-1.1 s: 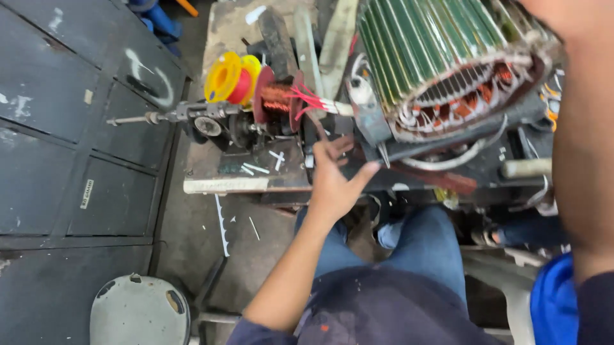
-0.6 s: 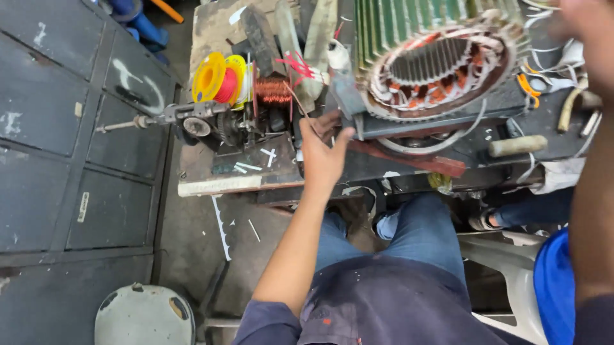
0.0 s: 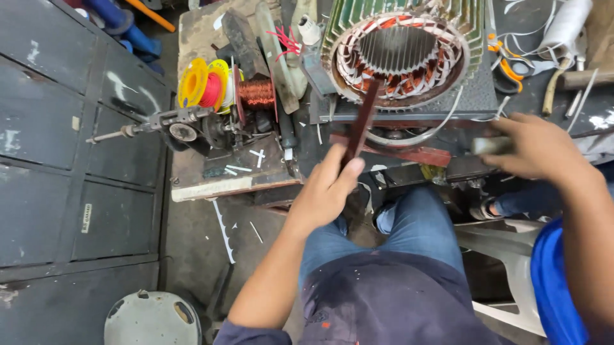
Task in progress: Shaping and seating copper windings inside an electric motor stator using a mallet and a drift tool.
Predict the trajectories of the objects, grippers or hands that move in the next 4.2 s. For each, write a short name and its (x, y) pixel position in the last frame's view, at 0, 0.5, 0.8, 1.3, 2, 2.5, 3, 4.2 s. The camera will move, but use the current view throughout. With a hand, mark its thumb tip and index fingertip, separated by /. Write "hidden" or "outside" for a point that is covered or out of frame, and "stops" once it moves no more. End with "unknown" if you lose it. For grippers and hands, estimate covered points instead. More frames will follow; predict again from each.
black mallet with white end: (494, 146) (526, 186) (464, 116) (415, 95) (413, 82) (432, 95) (436, 110) (413, 88)
flat dark brown drift tool: (361, 123) (364, 86) (369, 81) (370, 73) (374, 47) (383, 63) (372, 73) (368, 55)
left hand: (358, 160)/(356, 165) (367, 104)/(360, 123) (372, 102)/(366, 121) (376, 86)/(373, 108) (377, 88)/(374, 59) (391, 112)/(387, 80) (382, 128)/(375, 98) (380, 90)/(377, 78)
right hand: (486, 160)/(497, 135) (578, 227)/(581, 215) (481, 156)/(509, 151) (417, 131)/(428, 131) (416, 113)/(429, 113) (431, 122)/(443, 128) (428, 141)/(442, 147) (409, 115)/(422, 114)

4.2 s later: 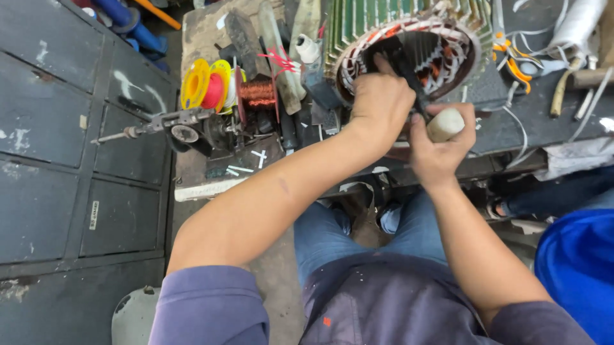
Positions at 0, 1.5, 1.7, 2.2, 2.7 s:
black mallet with white end: (418, 91) (423, 91) (422, 92) (439, 108) (427, 111)
flat dark brown drift tool: (374, 54) (372, 53) (372, 55) (377, 48) (368, 71)
left hand: (385, 90)/(384, 77) (384, 89)/(381, 87) (386, 84)/(384, 71) (378, 85)/(377, 54) (356, 124)/(365, 99)
right hand: (415, 117)/(428, 117) (422, 123)/(436, 121) (424, 119)/(438, 118) (436, 135)/(452, 135) (425, 145)/(435, 149)

